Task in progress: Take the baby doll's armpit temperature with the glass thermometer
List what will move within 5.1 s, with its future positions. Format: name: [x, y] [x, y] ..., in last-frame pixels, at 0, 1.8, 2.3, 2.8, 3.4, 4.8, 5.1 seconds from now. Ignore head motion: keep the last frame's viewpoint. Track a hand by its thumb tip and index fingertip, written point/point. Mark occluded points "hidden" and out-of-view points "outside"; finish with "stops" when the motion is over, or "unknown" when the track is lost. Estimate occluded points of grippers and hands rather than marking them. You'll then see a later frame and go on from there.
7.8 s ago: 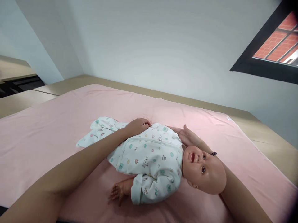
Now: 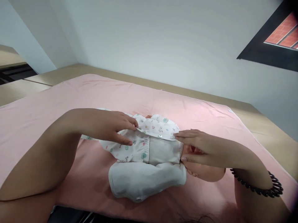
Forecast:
white patterned baby jacket: [149, 167] [146, 180] stops
left hand: [133, 142]/[137, 134] [163, 140]/[158, 139] unknown
right hand: [185, 160]/[172, 144] [178, 137]/[167, 130] [177, 135]/[169, 131] [187, 119]/[187, 119] unknown

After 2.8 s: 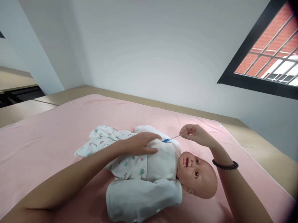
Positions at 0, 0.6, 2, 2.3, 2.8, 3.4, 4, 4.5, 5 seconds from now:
glass thermometer with blue cap: [172, 138] [208, 98] [196, 108] [197, 115] [235, 98] [212, 102] outside [202, 110] [195, 110]
right hand: [181, 135]/[181, 134] [255, 108]/[256, 104] [242, 121]/[239, 119] [241, 120]/[234, 130] [270, 109]/[270, 120] [254, 111]/[253, 116] [265, 108]/[253, 112] [241, 114]/[242, 118] [239, 108]/[237, 113]

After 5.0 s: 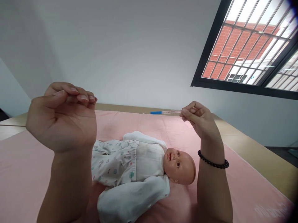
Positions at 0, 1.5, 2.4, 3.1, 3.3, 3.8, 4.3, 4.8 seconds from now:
glass thermometer with blue cap: [166, 113] [154, 108] [150, 107] [151, 107] [151, 106] [151, 103] [150, 106] [156, 114]
left hand: [67, 95]/[73, 96] [128, 109]/[125, 102] [121, 105]/[112, 103] [118, 104]/[113, 103] [120, 104]/[113, 103] [124, 106]/[117, 99] [124, 106]/[117, 103] [136, 118]/[133, 120]
right hand: [190, 108]/[193, 111] [184, 112]/[182, 107] [181, 115]/[187, 112] [179, 114]/[185, 112] [179, 113]/[185, 112] [180, 112]/[183, 112] [178, 113]/[182, 113] [175, 115]/[175, 115]

